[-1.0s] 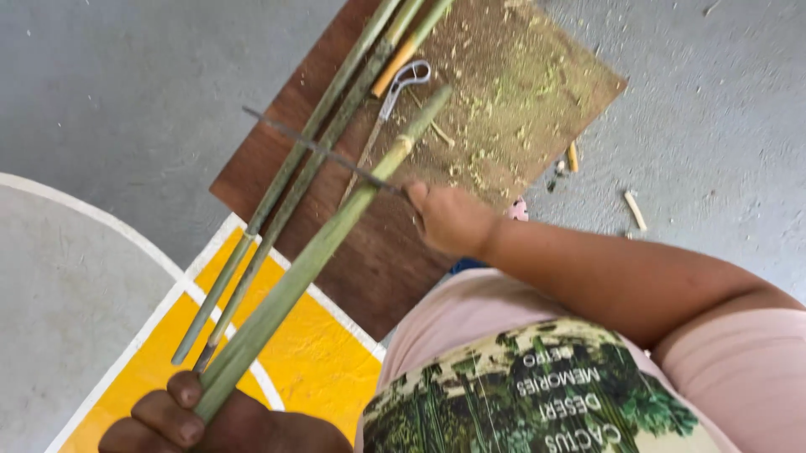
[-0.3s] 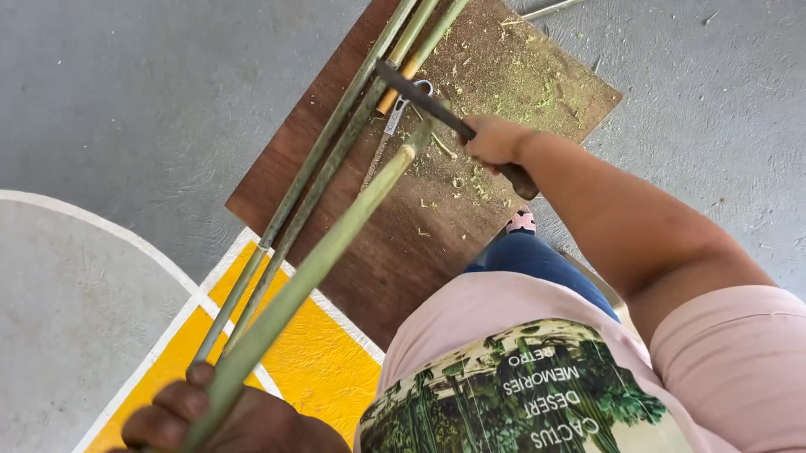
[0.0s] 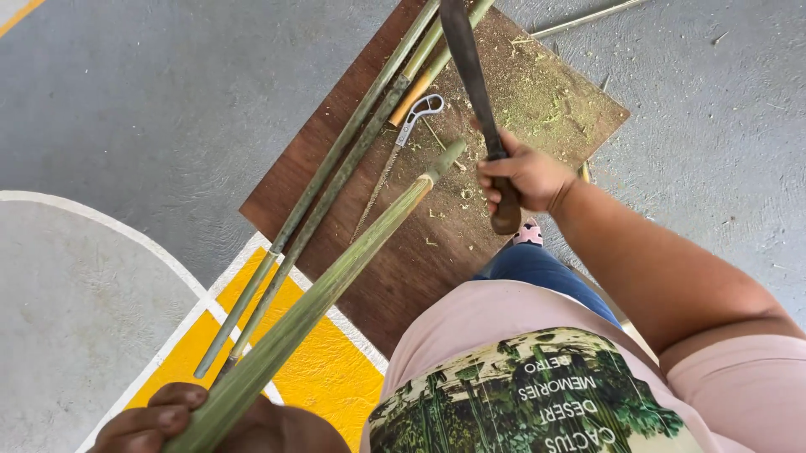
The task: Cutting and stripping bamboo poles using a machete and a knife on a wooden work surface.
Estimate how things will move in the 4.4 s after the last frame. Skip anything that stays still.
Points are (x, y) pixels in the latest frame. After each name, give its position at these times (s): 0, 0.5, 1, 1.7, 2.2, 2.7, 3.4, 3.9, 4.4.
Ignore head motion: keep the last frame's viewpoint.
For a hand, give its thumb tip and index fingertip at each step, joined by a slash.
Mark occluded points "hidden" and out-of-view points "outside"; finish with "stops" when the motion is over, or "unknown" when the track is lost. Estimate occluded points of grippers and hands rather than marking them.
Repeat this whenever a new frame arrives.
scraped green bamboo pole: (321, 297) (383, 258) (371, 253) (381, 242) (357, 239) (361, 241) (359, 247) (334, 250) (284, 260)
machete with wooden handle: (480, 101) (352, 222) (378, 178) (396, 139) (319, 227) (376, 156) (431, 134) (433, 132) (526, 100)
left hand: (160, 449)/(144, 428) (274, 393)/(286, 400) (248, 393)/(277, 395) (286, 390)/(303, 395) (245, 397)/(273, 395) (238, 385)/(260, 397) (251, 386)/(254, 402) (193, 395)/(210, 390) (65, 406)/(105, 384)
right hand: (480, 174)/(467, 133) (437, 265)/(440, 249) (446, 251)/(448, 252) (457, 233)/(459, 228) (436, 259)/(435, 255) (447, 231)/(446, 227) (470, 206)/(470, 200) (492, 176)/(489, 172) (528, 170)/(530, 154)

